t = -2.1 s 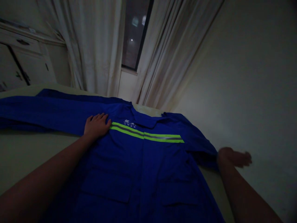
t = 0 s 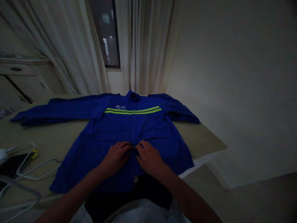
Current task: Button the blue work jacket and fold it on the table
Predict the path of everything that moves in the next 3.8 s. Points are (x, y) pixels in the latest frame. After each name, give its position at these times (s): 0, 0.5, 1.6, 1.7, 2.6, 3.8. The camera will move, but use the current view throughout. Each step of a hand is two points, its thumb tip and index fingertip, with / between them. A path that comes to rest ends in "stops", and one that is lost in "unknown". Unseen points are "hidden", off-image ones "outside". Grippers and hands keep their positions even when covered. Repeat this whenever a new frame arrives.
left hand: (129, 153)/(134, 148) (135, 136)/(141, 137) (134, 143)/(137, 141) (134, 143)/(137, 142) (134, 140)/(136, 143) (135, 143)/(137, 144)
right hand: (140, 154)/(136, 149) (142, 139)/(142, 139) (139, 141)/(139, 142) (139, 142)/(139, 142) stops

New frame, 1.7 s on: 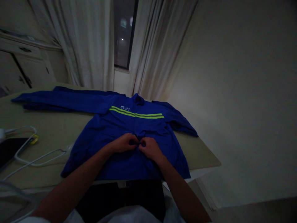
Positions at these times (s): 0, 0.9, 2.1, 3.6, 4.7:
left hand: (135, 146)/(139, 145) (135, 142)/(137, 146) (137, 145)/(138, 147) (139, 141)/(136, 143) (132, 131)/(131, 132)
right hand: (140, 145)/(140, 145) (140, 146)/(140, 146) (142, 146)/(141, 147) (140, 146)/(141, 146) (139, 134)/(139, 132)

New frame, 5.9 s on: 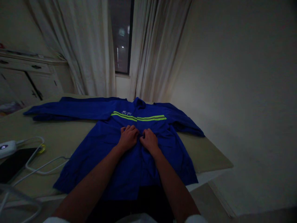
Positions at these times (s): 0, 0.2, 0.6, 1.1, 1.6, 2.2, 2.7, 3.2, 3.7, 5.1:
blue work jacket with reflective stripes: (138, 131) (138, 131) (138, 132) (139, 131) (139, 131) (139, 131) (139, 131) (143, 134) (138, 134) (139, 138)
left hand: (137, 134)/(138, 135) (137, 135)/(138, 136) (138, 136)/(138, 136) (137, 136)/(139, 136) (137, 135)/(138, 136) (135, 134)/(139, 136) (136, 135)/(140, 133) (140, 141)/(140, 134) (136, 133)/(136, 133) (137, 129)/(140, 128)
right hand: (143, 137)/(142, 135) (142, 137)/(141, 137) (142, 138)/(142, 137) (141, 137)/(141, 137) (142, 137)/(141, 137) (141, 135)/(141, 135) (142, 134)/(142, 134) (149, 136)/(147, 133) (139, 129)/(140, 128) (141, 129)/(141, 130)

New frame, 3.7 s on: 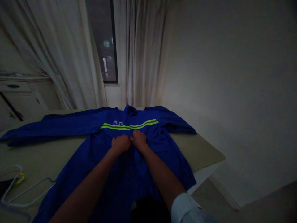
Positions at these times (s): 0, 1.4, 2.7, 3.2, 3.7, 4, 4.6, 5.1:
left hand: (129, 141)/(129, 141) (130, 138)/(133, 136) (130, 137)/(133, 136) (132, 138)/(133, 138) stops

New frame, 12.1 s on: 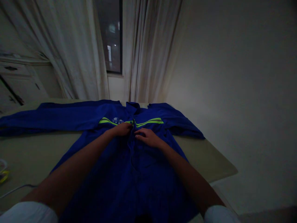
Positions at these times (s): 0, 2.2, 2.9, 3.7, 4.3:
blue work jacket with reflective stripes: (132, 141) (136, 128) (133, 136) (137, 140) (136, 141)
right hand: (135, 137)/(132, 135) (144, 139)/(143, 135) (142, 139)/(142, 136) (143, 168)/(144, 155) (150, 160)/(146, 149)

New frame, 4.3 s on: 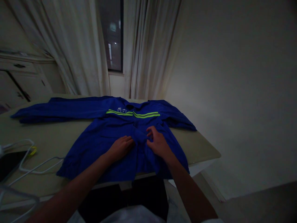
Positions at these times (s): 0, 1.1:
right hand: (147, 143)/(144, 134) (138, 145)/(137, 145)

